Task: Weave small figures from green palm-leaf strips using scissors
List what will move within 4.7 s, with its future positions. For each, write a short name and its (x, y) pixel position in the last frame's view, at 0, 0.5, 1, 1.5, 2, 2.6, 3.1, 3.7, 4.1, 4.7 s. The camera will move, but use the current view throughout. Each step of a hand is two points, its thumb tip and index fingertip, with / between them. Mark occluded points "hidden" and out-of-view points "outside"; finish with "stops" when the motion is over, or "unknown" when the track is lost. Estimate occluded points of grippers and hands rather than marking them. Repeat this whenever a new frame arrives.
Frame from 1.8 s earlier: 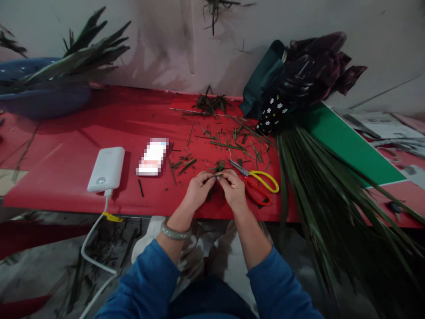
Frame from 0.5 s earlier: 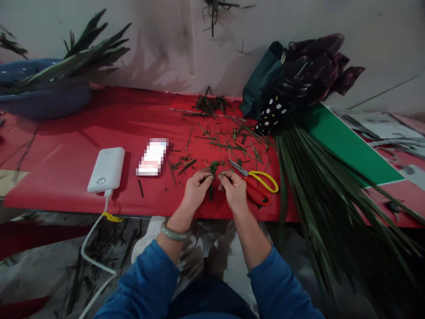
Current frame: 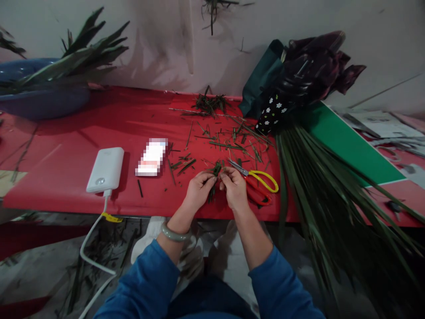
small woven palm-leaf figure: (216, 175) (215, 176) (214, 176) (212, 175) (209, 174) (212, 175) (211, 172) (203, 172) (206, 174) (209, 169)
left hand: (215, 179)/(217, 179) (216, 180)/(218, 185) (216, 183)/(217, 185) (214, 182)/(215, 182) (211, 182)/(214, 180) (212, 181)/(214, 180) (212, 178)/(213, 176) (205, 176)/(205, 174) (197, 173)/(197, 174) (204, 173)/(205, 167)
right hand: (222, 174)/(222, 172) (219, 179)/(215, 175) (219, 178)/(217, 180) (216, 179)/(214, 178) (218, 179)/(215, 179) (219, 179)/(215, 177) (217, 179)/(213, 179) (214, 179)/(211, 179) (217, 179)/(214, 179) (219, 177)/(217, 177)

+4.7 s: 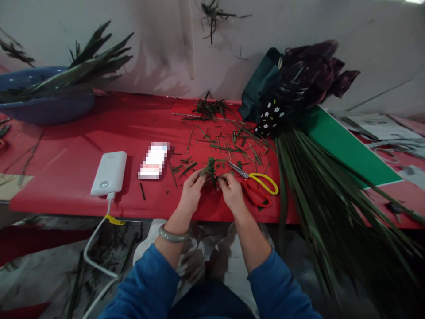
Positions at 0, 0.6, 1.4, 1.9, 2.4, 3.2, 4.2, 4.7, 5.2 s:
left hand: (205, 175)/(206, 170) (214, 181)/(214, 175) (211, 178)/(207, 172) (210, 178)/(207, 175) (212, 180)/(211, 175) (212, 180)/(211, 178) stops

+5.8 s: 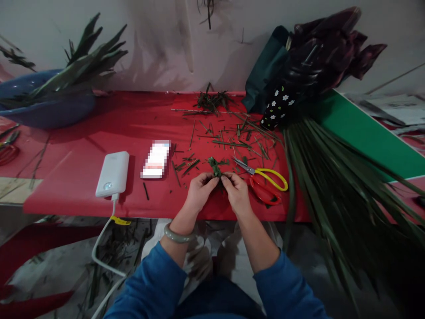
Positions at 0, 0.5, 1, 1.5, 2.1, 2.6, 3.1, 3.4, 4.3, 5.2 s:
small woven palm-leaf figure: (216, 170) (214, 173) (212, 171) (220, 173) (216, 171) (217, 172) (220, 172) (222, 172) (216, 172) (210, 177)
left hand: (218, 180)/(218, 178) (222, 182)/(220, 180) (219, 179)/(219, 178) (219, 180)/(221, 179) (216, 179)/(217, 177) (216, 180)/(217, 179) (218, 181)/(220, 182) (217, 181)/(219, 182) (217, 180)/(218, 176) (208, 175)/(208, 174)

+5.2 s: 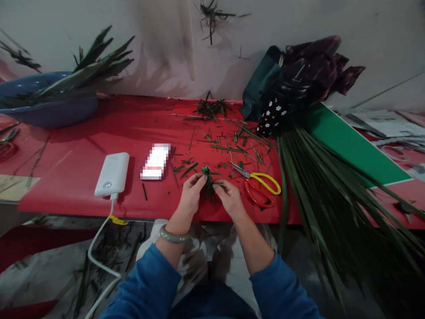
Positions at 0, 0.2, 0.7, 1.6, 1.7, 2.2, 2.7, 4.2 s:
small woven palm-leaf figure: (208, 179) (212, 182) (214, 184) (216, 185) (216, 185) (215, 184) (212, 182) (205, 178)
left hand: (206, 177)/(206, 176) (211, 180)/(210, 179) (214, 183)/(214, 183) (216, 183)/(215, 185) (217, 184)/(216, 185) (215, 182)/(214, 184) (210, 179)/(207, 173) (205, 177)/(201, 180)
right hand: (215, 186)/(213, 185) (224, 181)/(223, 175) (222, 182)/(221, 182) (226, 182)/(225, 179) (227, 182)/(227, 180) (228, 180)/(226, 178) (218, 184)/(219, 176) (212, 189)/(211, 185)

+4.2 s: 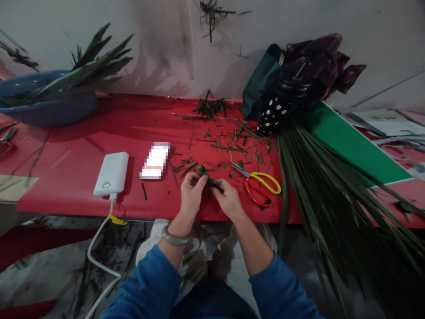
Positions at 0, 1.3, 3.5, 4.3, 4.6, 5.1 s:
small woven palm-leaf figure: (205, 177) (214, 174) hidden hidden hidden hidden
left hand: (205, 176)/(200, 180) (210, 180)/(211, 180) (218, 186)/(222, 187) (217, 184)/(218, 185) (216, 184)/(217, 185) (218, 190)/(218, 190)

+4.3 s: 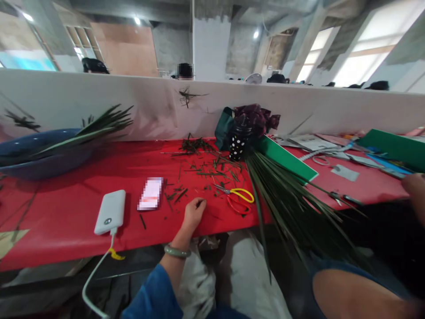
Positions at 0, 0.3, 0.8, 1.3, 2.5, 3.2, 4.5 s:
scissors with yellow and red handles: (233, 195) (233, 195) (233, 195) (233, 195) (233, 195) (231, 194) (265, 189)
long green palm-leaf strip: (258, 204) (258, 204) (255, 201) (252, 203) (246, 198) (229, 197) (229, 193)
left hand: (205, 203)/(207, 204) (205, 203)/(206, 204) (207, 208)/(207, 208) (208, 213)/(208, 213) (251, 213)/(247, 214) (233, 197)/(231, 203) (233, 192)/(230, 198)

